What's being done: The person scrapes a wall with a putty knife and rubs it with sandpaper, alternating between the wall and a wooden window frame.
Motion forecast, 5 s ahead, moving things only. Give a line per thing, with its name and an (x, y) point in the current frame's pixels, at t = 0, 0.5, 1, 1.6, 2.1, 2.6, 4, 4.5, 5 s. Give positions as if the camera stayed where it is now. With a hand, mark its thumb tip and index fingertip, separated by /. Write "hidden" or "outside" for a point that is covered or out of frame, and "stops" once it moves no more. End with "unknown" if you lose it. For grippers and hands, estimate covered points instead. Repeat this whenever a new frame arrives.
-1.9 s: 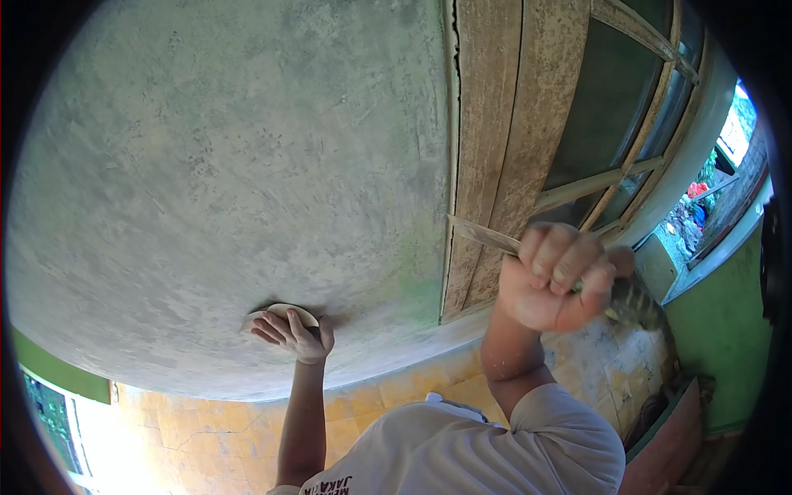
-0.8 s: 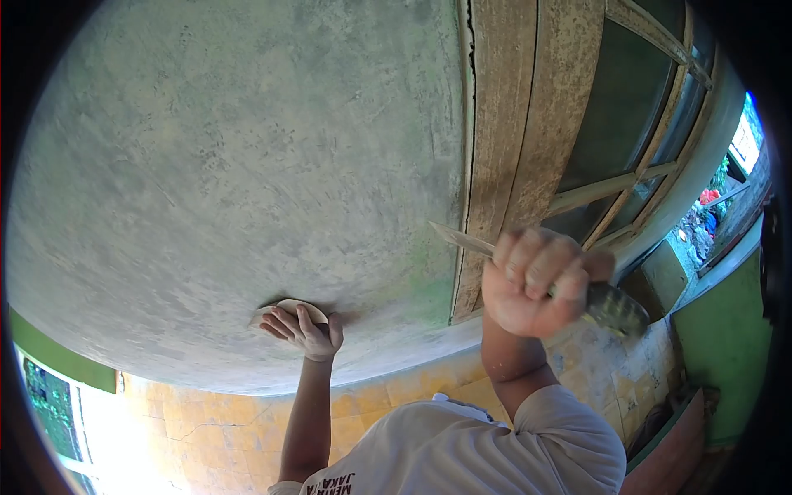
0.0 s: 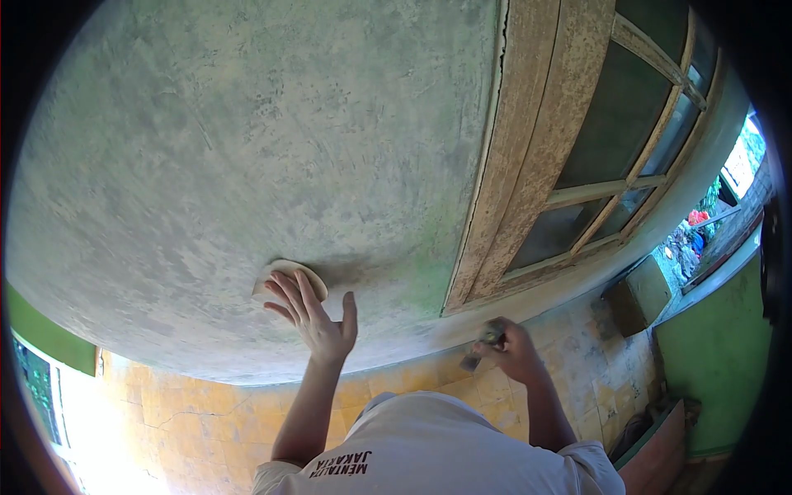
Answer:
putty knife with green handle: (484, 344) (575, 306) (481, 350) (460, 318) (462, 312) (451, 307) (446, 318) (433, 332) (423, 340)
piece of sandpaper: (291, 281) (414, 213) (324, 286) (230, 312) stops
left hand: (345, 290)/(297, 267) (458, 264)/(443, 212) (363, 305)/(345, 278) (264, 313)/(233, 300) stops
right hand: (478, 346)/(486, 337) (586, 342)/(581, 325) (486, 377)/(476, 338) (459, 300)/(455, 307) (463, 274)/(458, 301) (455, 268)/(449, 294) (445, 292)/(441, 317) (430, 302)/(427, 327) (422, 303)/(422, 330)

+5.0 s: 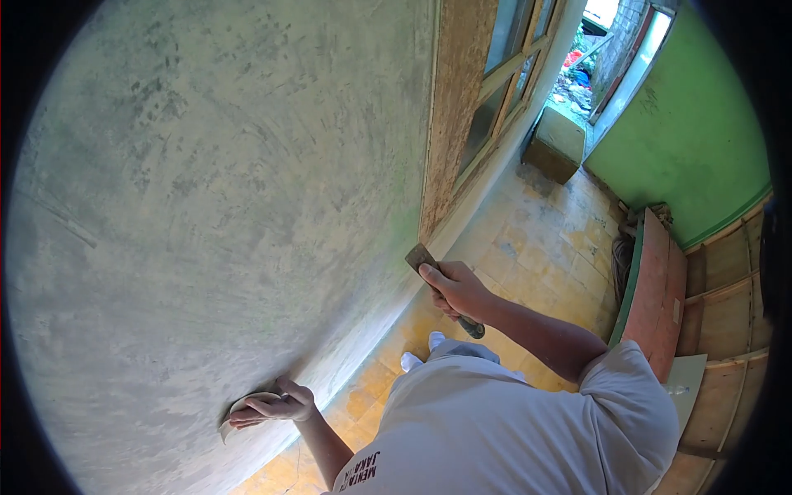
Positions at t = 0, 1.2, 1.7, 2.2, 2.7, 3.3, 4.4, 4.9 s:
putty knife with green handle: (444, 291) (476, 304) (496, 289) (507, 216) (496, 264) (492, 255) (469, 259) (470, 262)
piece of sandpaper: (249, 411) (290, 374) (429, 348) (403, 366) (390, 352) (390, 349) (393, 356) (394, 358)
left hand: (275, 379)/(242, 399) (335, 389)/(311, 377) (418, 352)/(414, 345) (392, 381)/(391, 376) (375, 363)/(381, 353) (366, 355)/(376, 343) (369, 363)/(382, 351) (370, 364)/(382, 351)
right hand: (420, 258)/(434, 283) (462, 298)/(461, 303) (526, 310)/(504, 300) (511, 235)/(495, 194) (506, 302)/(514, 268) (492, 282)/(512, 264) (465, 282)/(484, 261) (472, 289)/(492, 267)

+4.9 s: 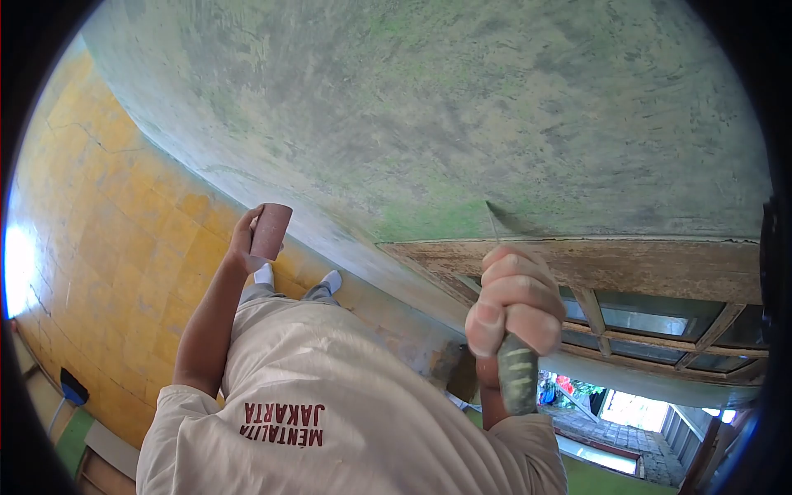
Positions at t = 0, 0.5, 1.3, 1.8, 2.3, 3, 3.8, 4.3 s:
putty knife with green handle: (510, 304) (515, 345) (512, 310) (513, 304) (514, 330) (513, 309) (512, 323) (513, 340)
right hand: (468, 314)/(508, 334) (486, 354)/(512, 350) (476, 317)/(510, 325) (482, 317)/(510, 329) (481, 317)/(508, 328) (470, 301)/(510, 323) (475, 317)/(507, 320) (465, 319)/(498, 337)

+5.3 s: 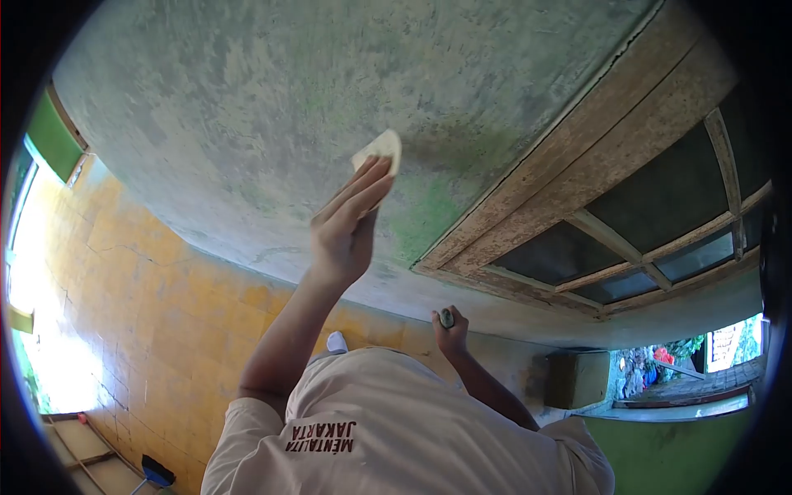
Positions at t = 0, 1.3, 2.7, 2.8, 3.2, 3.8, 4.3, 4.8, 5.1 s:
putty knife with green handle: (447, 318) (492, 355) (413, 235) (414, 236) (424, 216) (405, 259) (404, 264) (424, 229) (403, 254)
piece of sandpaper: (379, 153) (381, 272) (323, 258) (321, 256) (318, 256) (319, 260) (326, 260) (319, 260) (317, 258)
left hand: (377, 195)/(388, 175) (376, 293)/(384, 276) (319, 242)/(329, 243) (319, 241)/(328, 242) (316, 241)/(322, 242) (317, 243)/(325, 244) (323, 244)/(331, 246) (316, 243)/(326, 245) (314, 241)/(325, 243)
right hand: (437, 313)/(446, 322) (490, 361)/(496, 346) (422, 210)/(411, 226) (427, 210)/(414, 226) (434, 195)/(420, 209) (415, 226)/(406, 247) (412, 233)/(403, 251) (424, 208)/(411, 228) (420, 220)/(407, 240)

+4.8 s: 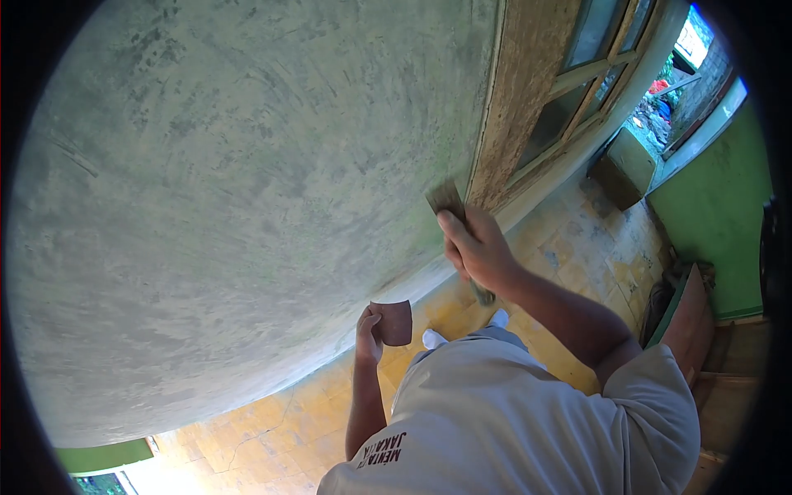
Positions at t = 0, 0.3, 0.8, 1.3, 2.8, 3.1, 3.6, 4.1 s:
putty knife with green handle: (460, 243) (467, 278) (470, 257) (466, 226) (469, 247) (462, 255) (458, 280) (461, 249)
right hand: (443, 228)/(449, 251) (449, 239)/(455, 262) (451, 222)/(460, 250) (453, 189)/(460, 223) (453, 200)/(455, 236) (449, 201)/(452, 236) (442, 217)/(449, 250) (448, 202)/(449, 233)

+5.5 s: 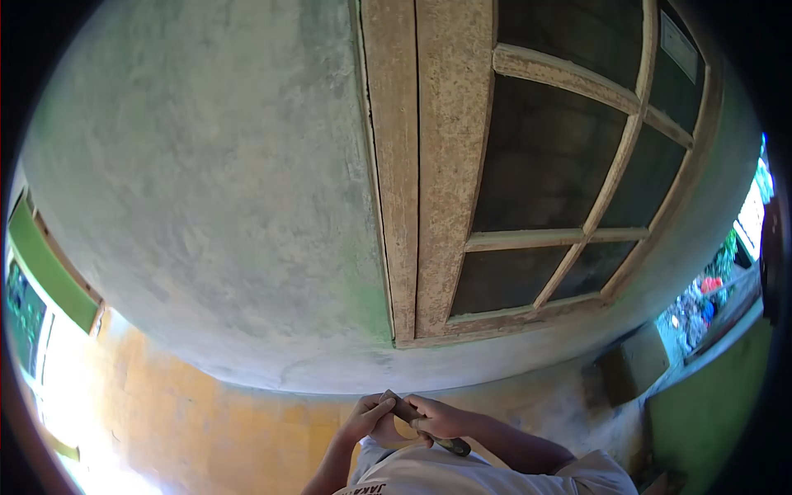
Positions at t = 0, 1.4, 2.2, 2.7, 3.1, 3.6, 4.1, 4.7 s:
putty knife with green handle: (424, 423) (522, 166) (438, 89) (457, 110) (447, 97) (454, 62) (450, 31) (453, 29)
piece of sandpaper: (387, 427) (355, 384) (333, 359) (329, 363) (326, 367) (329, 369) (326, 373) (324, 374)
left hand: (391, 400)/(398, 408) (310, 378)/(339, 368) (305, 353)/(318, 343) (302, 356)/(315, 347) (299, 359)/(313, 351) (302, 360)/(316, 352) (299, 365)/(311, 356) (298, 366)/(309, 357)
right hand: (414, 422)/(403, 413) (592, 141)/(542, 152) (516, 68)/(466, 80) (525, 91)/(474, 102) (517, 86)/(472, 94) (520, 34)/(466, 50) (527, 5)/(478, 20) outside/(469, 22)

